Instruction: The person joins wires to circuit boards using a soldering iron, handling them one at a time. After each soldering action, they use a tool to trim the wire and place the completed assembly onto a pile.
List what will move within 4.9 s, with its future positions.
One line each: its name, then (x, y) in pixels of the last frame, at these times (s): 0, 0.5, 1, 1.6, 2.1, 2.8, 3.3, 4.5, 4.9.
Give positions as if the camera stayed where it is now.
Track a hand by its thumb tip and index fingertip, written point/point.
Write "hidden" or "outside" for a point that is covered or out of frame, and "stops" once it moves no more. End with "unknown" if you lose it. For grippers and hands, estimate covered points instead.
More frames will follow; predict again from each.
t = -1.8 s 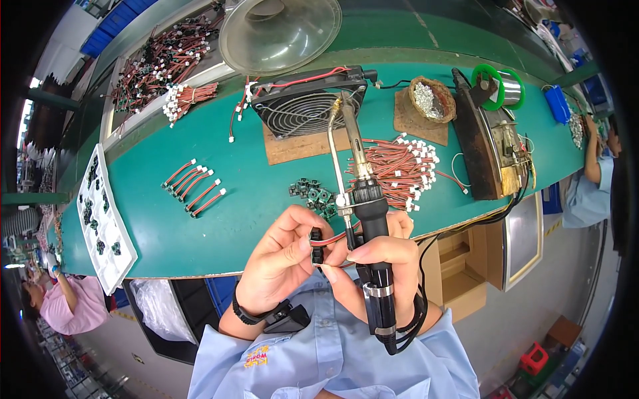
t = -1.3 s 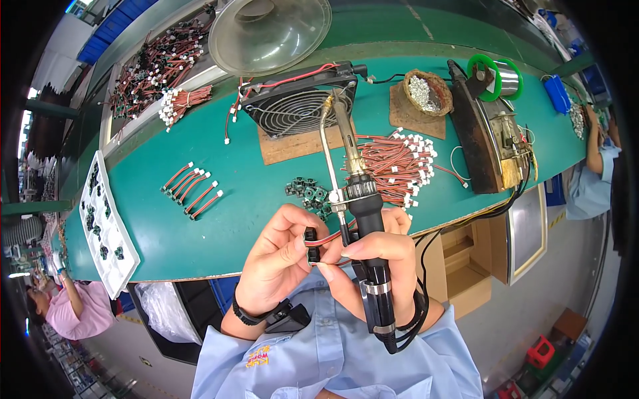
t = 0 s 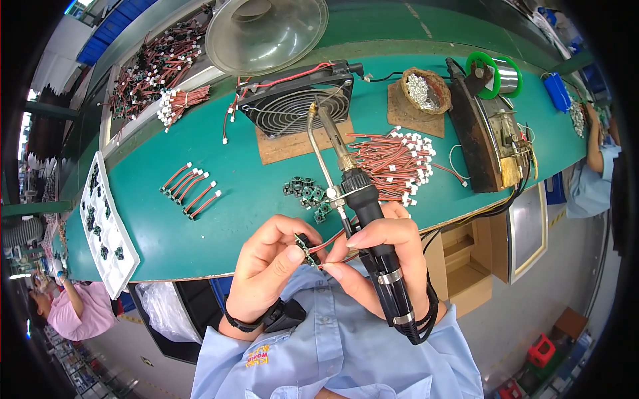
black soldering iron with feed tube: (362, 199) (393, 189) (367, 283) (366, 282) (367, 283) (383, 292) (451, 184) (393, 210) (379, 224)
small green circuit board with lead: (308, 250) (301, 240) (271, 224) (277, 225) (278, 226) (273, 226) (217, 220) (189, 217) (189, 217)
red and black wire with white plug: (341, 260) (337, 237) (308, 200) (312, 200) (314, 200) (317, 205) (247, 193) (211, 206) (211, 206)
left hand: (293, 251)/(307, 238) (299, 247)/(302, 233) (276, 226)/(268, 225) (282, 228)/(277, 228) (279, 230)/(269, 232) (272, 226)/(268, 226) (212, 225)/(214, 217) (350, 250)/(348, 244) (341, 249)/(340, 244)
right hand: (331, 266)/(354, 242) (337, 252)/(365, 220) (360, 315)/(362, 300) (361, 310)/(361, 296) (362, 317)/(370, 294) (376, 322)/(383, 301) (435, 182)/(444, 163) (363, 247)/(376, 234) (368, 256)/(359, 244)

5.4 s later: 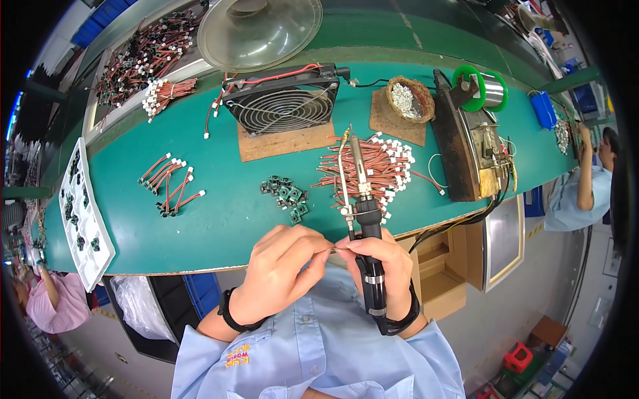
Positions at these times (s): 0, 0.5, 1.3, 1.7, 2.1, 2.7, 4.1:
black soldering iron with feed tube: (368, 217) (365, 216) (400, 194) (378, 203) (347, 213) (339, 214) (338, 210)
red and black wire with white plug: (336, 249) (337, 253) (367, 234) (346, 256) (319, 271) (320, 271) (325, 268)
small green circuit board: hidden hidden (296, 224) (308, 261) (301, 269) stops
left hand: (322, 255)/(323, 249) (325, 256)/(329, 253) (295, 227)/(291, 218) (306, 262)/(310, 241) (291, 264)/(301, 251) (285, 263)/(301, 250) (291, 266)/(301, 250)
right hand: (340, 258)/(350, 239) (344, 253)/(355, 245) (364, 240)/(396, 217) (345, 261)/(380, 231) (314, 270)/(343, 252) (307, 271)/(327, 260) (311, 267)/(337, 252)

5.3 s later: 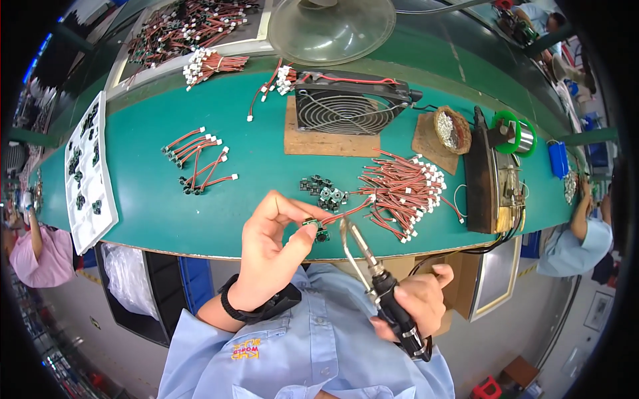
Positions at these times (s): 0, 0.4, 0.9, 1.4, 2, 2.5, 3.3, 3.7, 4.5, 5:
black soldering iron with feed tube: (385, 287) (375, 292) (375, 291) (376, 290) (374, 294) (400, 295) (407, 213) (435, 210) (403, 224) (423, 212)
red and black wire with white plug: (349, 212) (348, 212) (348, 213) (351, 214) (352, 213) (354, 215) (319, 211) (346, 241) (351, 242) (355, 243)
small green circuit board: (316, 229) (315, 228) (316, 229) (318, 230) (316, 230) (321, 232) (295, 227) (323, 242) (328, 243) (331, 244)
red and black wire with white plug: hidden hidden hidden hidden hidden hidden hidden (397, 224) (362, 258) (382, 256)
left hand: (312, 229)/(302, 222) (313, 231)/(302, 222) (315, 231)/(304, 224) (318, 233)/(307, 227) (317, 234)/(307, 226) (315, 228)/(307, 223) (291, 229)/(284, 221) (317, 245)/(322, 231) (343, 264)/(349, 259) (332, 253)/(337, 234)
right hand: (368, 315)/(400, 283) (363, 319)/(380, 295) (365, 319)/(380, 295) (364, 317)/(382, 294) (363, 321)/(380, 300) (374, 320)/(399, 300) (388, 229)/(395, 223) (392, 229)/(418, 228) (361, 258)/(387, 259) (381, 258)/(423, 239)

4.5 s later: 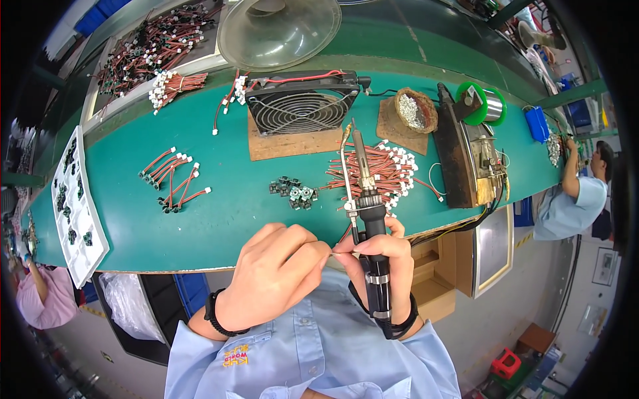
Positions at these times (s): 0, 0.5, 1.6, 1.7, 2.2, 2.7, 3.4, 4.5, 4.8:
black soldering iron with feed tube: (372, 212) (391, 197) (365, 210) (362, 209) (361, 207) (358, 204) stops
red and black wire with white plug: (323, 237) (326, 238) (330, 245) (329, 245) (329, 247) (328, 247) (328, 247) (323, 248) (323, 251)
small green circuit board: (300, 241) (303, 242) (314, 247) (313, 247) (312, 248) (312, 249) (311, 249) (311, 249) (310, 255)
red and black wire with white plug: (335, 251) (354, 246) (339, 265) stops
left hand: (318, 260)/(322, 254) (305, 251)/(307, 231) (298, 245)/(320, 228) (299, 244)/(319, 228) (300, 247)/(318, 226) (301, 248)/(315, 224) (301, 248)/(314, 224) (305, 247)/(313, 226) (306, 254)/(312, 244)
right hand: (337, 252)/(359, 249) (355, 249)/(394, 224) (318, 265)/(356, 252) (317, 266)/(355, 253) (320, 265)/(353, 249) (326, 266)/(355, 244) (324, 263)/(355, 243) (326, 268)/(354, 245) (328, 267)/(358, 239)

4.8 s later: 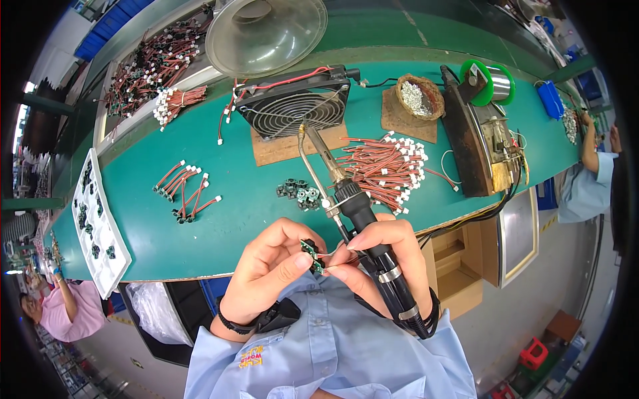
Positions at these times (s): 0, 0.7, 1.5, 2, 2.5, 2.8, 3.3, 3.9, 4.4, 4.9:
black soldering iron with feed tube: (355, 204) (374, 265) (362, 281) (363, 281) (365, 286) (366, 284) (367, 288) (436, 177) (389, 208) (395, 206)
red and black wire with white plug: (326, 253) (283, 198) (283, 196) (283, 196) (285, 195) (287, 195) (286, 195) (293, 214) (183, 182) hidden
small green circuit board: (313, 257) (271, 219) (276, 224) (278, 225) (278, 226) (279, 226) (279, 229) (266, 237) (180, 213) hidden
red and black wire with white plug: (341, 264) (308, 207) (314, 205) (316, 205) (317, 205) (319, 205) (319, 206) (325, 234) hidden hidden
left hand: (307, 257)/(315, 246) (268, 220)/(269, 217) (276, 226)/(268, 229) (278, 228)/(270, 230) (282, 230)/(273, 228) (283, 232)/(274, 228) (283, 234)/(274, 230) (261, 236)/(267, 236) (180, 222)/(178, 212) (320, 251)/(320, 233)
right hand: (334, 268)/(358, 239) (358, 303)/(384, 268) (358, 311)/(367, 290) (359, 311)/(368, 290) (361, 316)/(370, 297) (361, 315)/(371, 295) (361, 318)/(371, 299) (425, 185)/(436, 162) (373, 227)/(375, 223) (355, 236)/(375, 230)

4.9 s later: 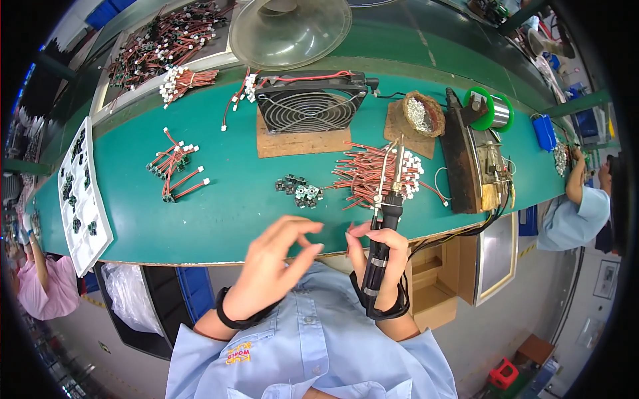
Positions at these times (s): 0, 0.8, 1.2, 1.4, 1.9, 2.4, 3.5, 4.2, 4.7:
black soldering iron with feed tube: (390, 212) (369, 207) (382, 215) (413, 202) (395, 213) (381, 204) (387, 199) (398, 191) (402, 194)
red and black wire with white plug: (351, 228) (346, 247) (349, 250) (382, 232) hidden hidden hidden hidden hidden
small green circuit board: hidden hidden hidden hidden hidden (269, 241) (261, 222) (263, 244) (264, 245)
left hand: (313, 249)/(316, 231) (330, 253)/(329, 243) (333, 254)/(332, 250) (307, 219)/(309, 209) (284, 205)/(287, 200) (265, 244)/(267, 234) (261, 224)/(256, 212) (260, 249)/(257, 239) (264, 247)/(260, 243)
right hand: (348, 238)/(370, 233) (339, 253)/(362, 237) (349, 252)/(369, 244) (375, 236)/(400, 231) (368, 227)/(394, 225) (348, 230)/(373, 230) (352, 218)/(378, 218) (371, 205)/(380, 202) (377, 205)/(383, 197)

